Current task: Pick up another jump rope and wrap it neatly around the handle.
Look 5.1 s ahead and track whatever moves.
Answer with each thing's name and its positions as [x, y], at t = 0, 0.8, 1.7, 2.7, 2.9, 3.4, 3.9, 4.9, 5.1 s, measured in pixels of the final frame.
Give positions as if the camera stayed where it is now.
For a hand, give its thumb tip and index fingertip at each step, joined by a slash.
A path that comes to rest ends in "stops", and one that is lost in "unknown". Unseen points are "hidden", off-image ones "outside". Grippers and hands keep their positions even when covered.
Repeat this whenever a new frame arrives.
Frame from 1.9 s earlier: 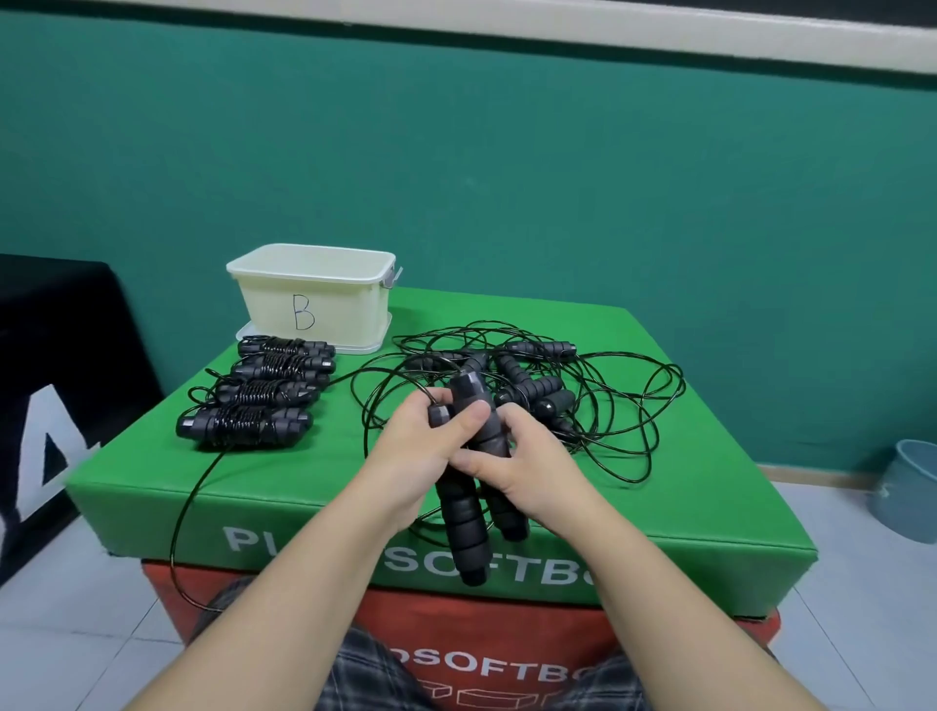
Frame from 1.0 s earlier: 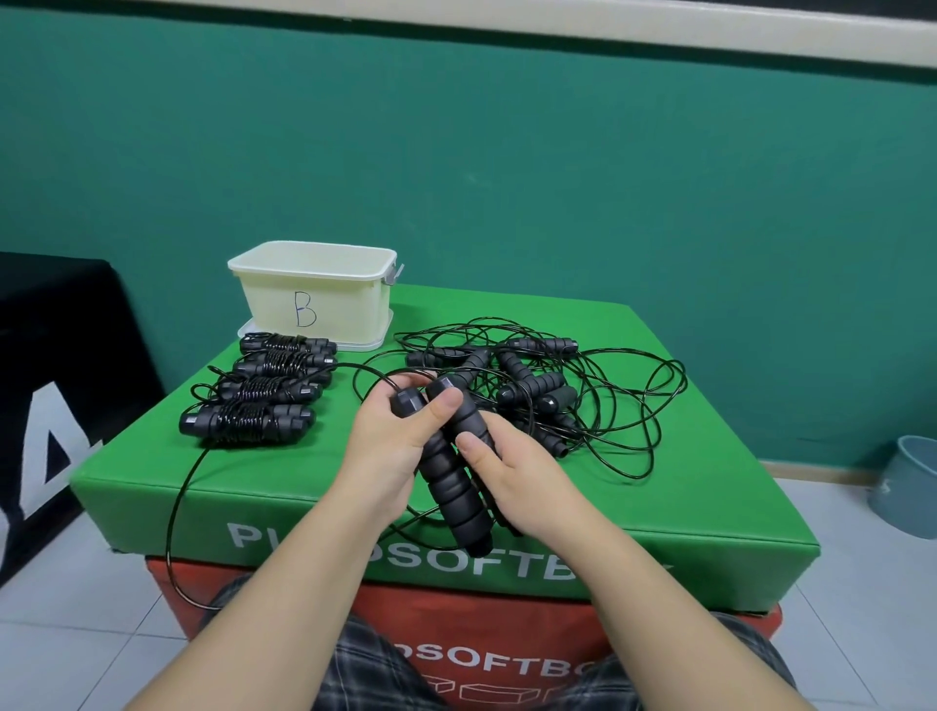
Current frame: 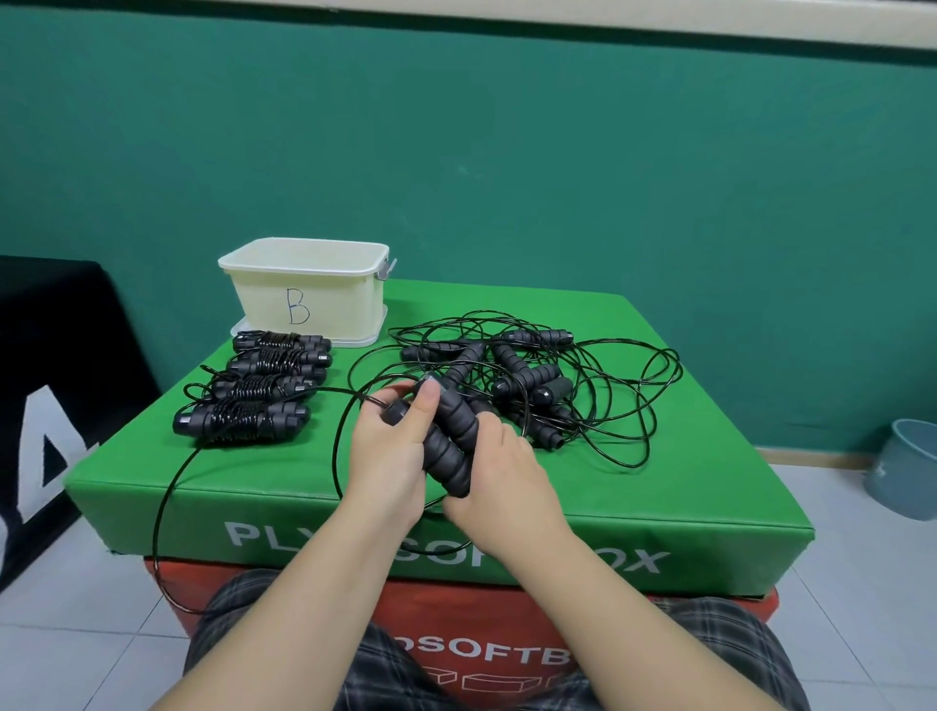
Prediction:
black jump rope with foam handles: [452, 446] [475, 442] [541, 403] [548, 396] [548, 397] [518, 446] [486, 465] [493, 373] [480, 388]
left hand: [430, 383]/[421, 384] [455, 413]/[437, 426] [452, 441]/[458, 375] [381, 416]/[409, 386] [383, 395]/[402, 378] [400, 351]/[368, 380] [473, 376]/[483, 403] [469, 445]/[458, 462] [459, 427]/[476, 411]
right hand: [450, 492]/[470, 433] [514, 470]/[491, 399] [506, 425]/[521, 423] [517, 431]/[528, 422] [515, 431]/[525, 409] [525, 477]/[530, 432] [516, 504]/[519, 453] [485, 417]/[500, 400] [464, 433]/[471, 419]

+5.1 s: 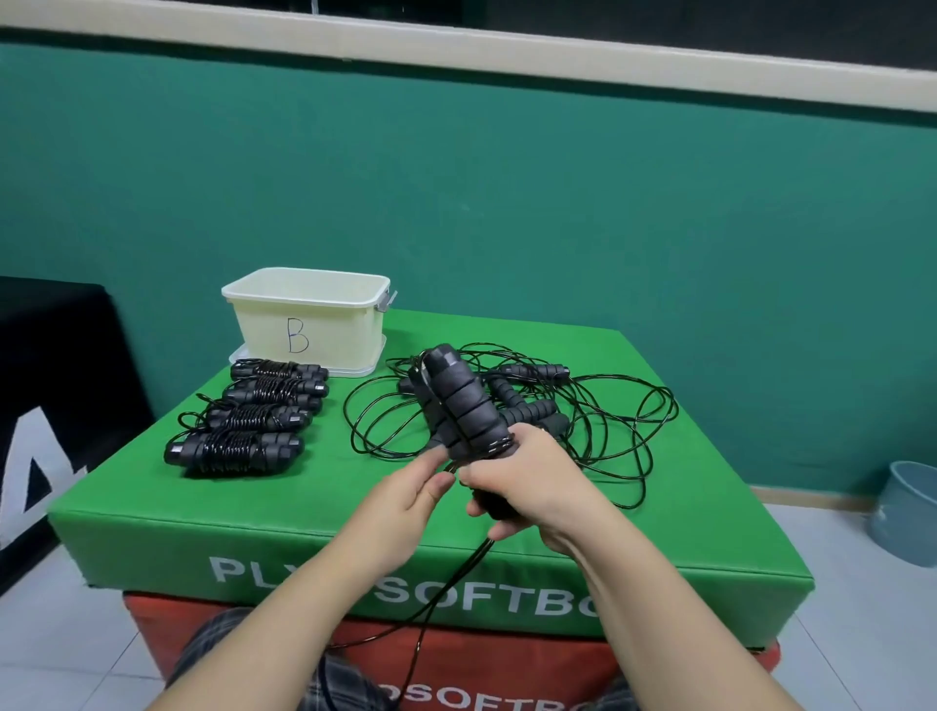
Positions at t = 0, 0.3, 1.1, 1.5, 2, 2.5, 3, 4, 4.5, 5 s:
black jump rope with foam handles: [474, 427] [481, 426] [480, 436] [482, 444] [481, 446] [482, 443] [464, 442] [468, 439] [455, 449] [491, 431]
left hand: [453, 466]/[471, 449] [452, 464]/[471, 472] [460, 474]/[478, 462] [441, 477]/[453, 453] [460, 467]/[468, 500] [451, 467]/[451, 489] [445, 455]/[450, 487] [444, 442]/[441, 490] [447, 461]/[444, 493] [454, 479]/[472, 450]
right hand: [458, 473]/[465, 459] [452, 461]/[458, 453] [473, 479]/[493, 419] [505, 445]/[492, 429] [520, 448]/[502, 420] [520, 444]/[498, 428] [485, 456]/[481, 421] [489, 461]/[475, 445] [432, 501]/[482, 407] [477, 456]/[514, 410]

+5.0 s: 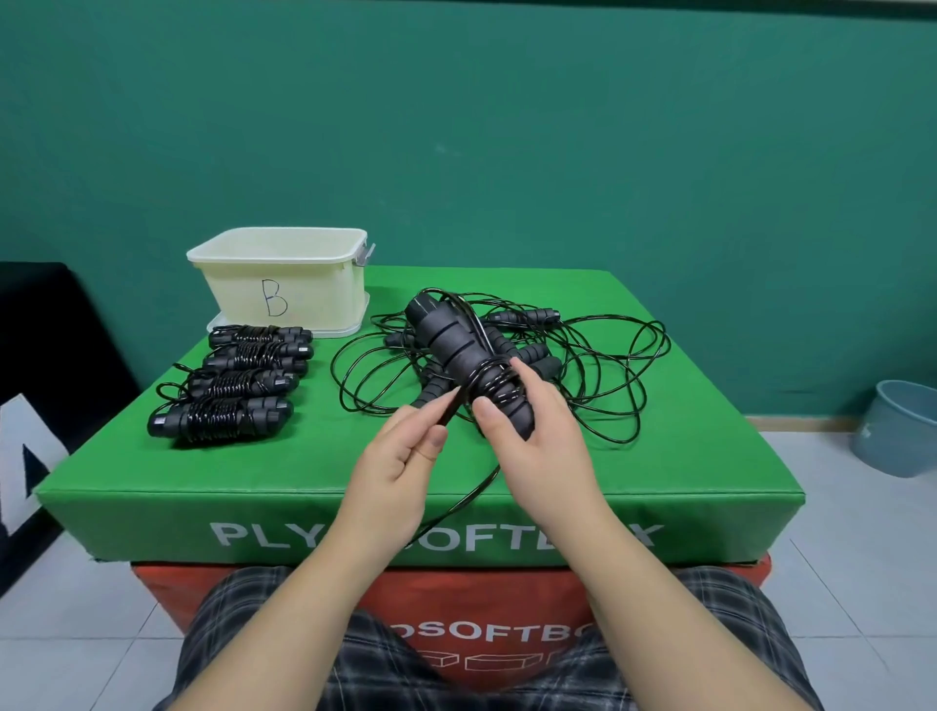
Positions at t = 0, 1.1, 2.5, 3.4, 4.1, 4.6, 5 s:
black jump rope with foam handles: [479, 372] [476, 391] [460, 399] [473, 391] [463, 396] [453, 401] [450, 400]
left hand: [443, 424]/[460, 393] [443, 404]/[449, 439] [430, 425]/[453, 448] [451, 412]/[461, 444] [435, 412]/[443, 440] [452, 396]/[433, 441] [440, 404]/[411, 450]
right hand: [465, 398]/[502, 350] [457, 411]/[497, 376] [478, 396]/[494, 386] [472, 423]/[480, 370] [474, 405]/[477, 366] [492, 391]/[470, 363] [427, 459]/[478, 360]

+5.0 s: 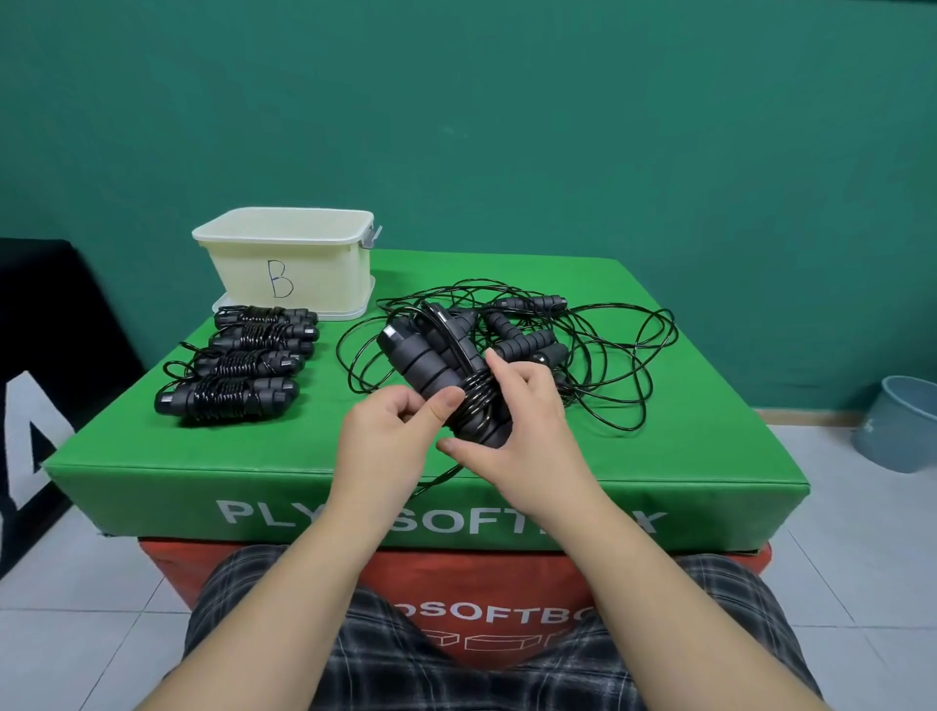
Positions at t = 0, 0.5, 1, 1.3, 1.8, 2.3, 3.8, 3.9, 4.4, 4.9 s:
black jump rope with foam handles: [460, 383] [473, 378] [463, 384] [460, 387] [457, 385] [469, 382] [470, 376] [471, 377] [484, 372] [469, 393]
left hand: [449, 386]/[419, 432] [432, 393]/[442, 399] [429, 396]/[428, 422] [419, 384]/[423, 425] [425, 373]/[422, 419] [446, 383]/[436, 421] [448, 376]/[445, 398] [450, 379]/[445, 402] [430, 390]/[452, 388] [434, 379]/[441, 420]
right hand: [435, 441]/[488, 343] [481, 390]/[484, 353] [494, 379]/[467, 370] [491, 376]/[464, 377] [455, 383]/[450, 336] [447, 428]/[473, 327] [484, 378]/[493, 326] [435, 423]/[497, 327] [467, 398]/[497, 349] [484, 393]/[464, 374]

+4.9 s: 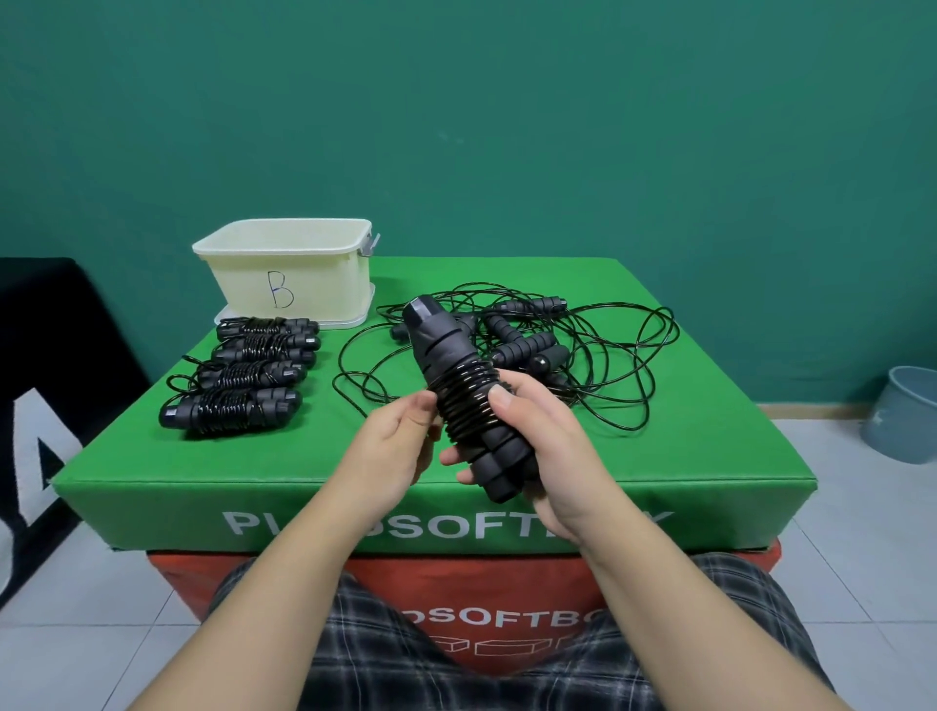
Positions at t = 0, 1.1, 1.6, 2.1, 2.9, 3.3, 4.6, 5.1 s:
black jump rope with foam handles: [468, 399] [493, 378] [507, 372] [485, 389] [460, 391] [460, 394] [452, 395] [464, 401]
left hand: [433, 386]/[442, 426] [429, 394]/[438, 423] [459, 404]/[462, 394] [429, 383]/[421, 412] [418, 362]/[462, 392] [422, 378]/[438, 402] [425, 375]/[402, 432] [398, 379]/[417, 415]
right hand: [483, 398]/[463, 380] [462, 422]/[479, 335] [477, 412]/[495, 330] [467, 427]/[481, 350] [439, 435]/[482, 352] [430, 435]/[462, 366] [431, 436]/[455, 352] [451, 438]/[480, 352]

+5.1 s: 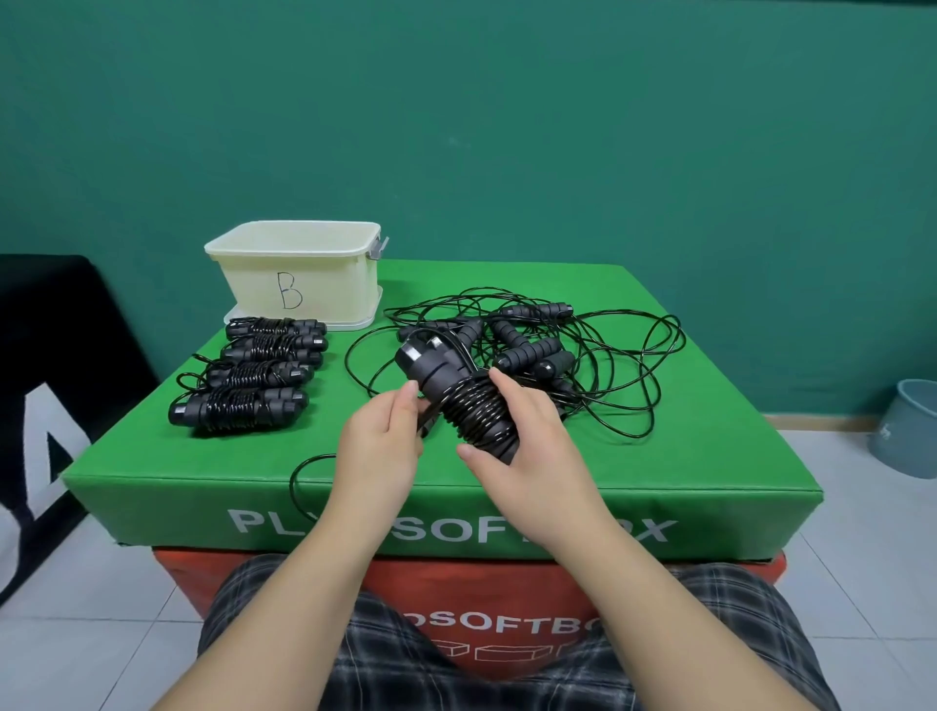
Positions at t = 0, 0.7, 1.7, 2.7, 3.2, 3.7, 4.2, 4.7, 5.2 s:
black jump rope with foam handles: [470, 405] [472, 399] [468, 395] [487, 409] [478, 401] [471, 417] [464, 432] [497, 408] [478, 424]
left hand: [405, 381]/[423, 418] [419, 402]/[423, 420] [436, 382]/[431, 419] [441, 398]/[444, 417] [432, 413]/[423, 455] [434, 381]/[445, 426] [459, 402]/[417, 438] [449, 414]/[472, 408] [427, 397]/[447, 397]
right hand: [457, 441]/[487, 357] [471, 420]/[469, 381] [450, 432]/[470, 352] [475, 447]/[513, 354] [461, 440]/[495, 365] [476, 424]/[463, 407] [448, 453]/[472, 371] [472, 442]/[507, 356] [469, 437]/[476, 367]

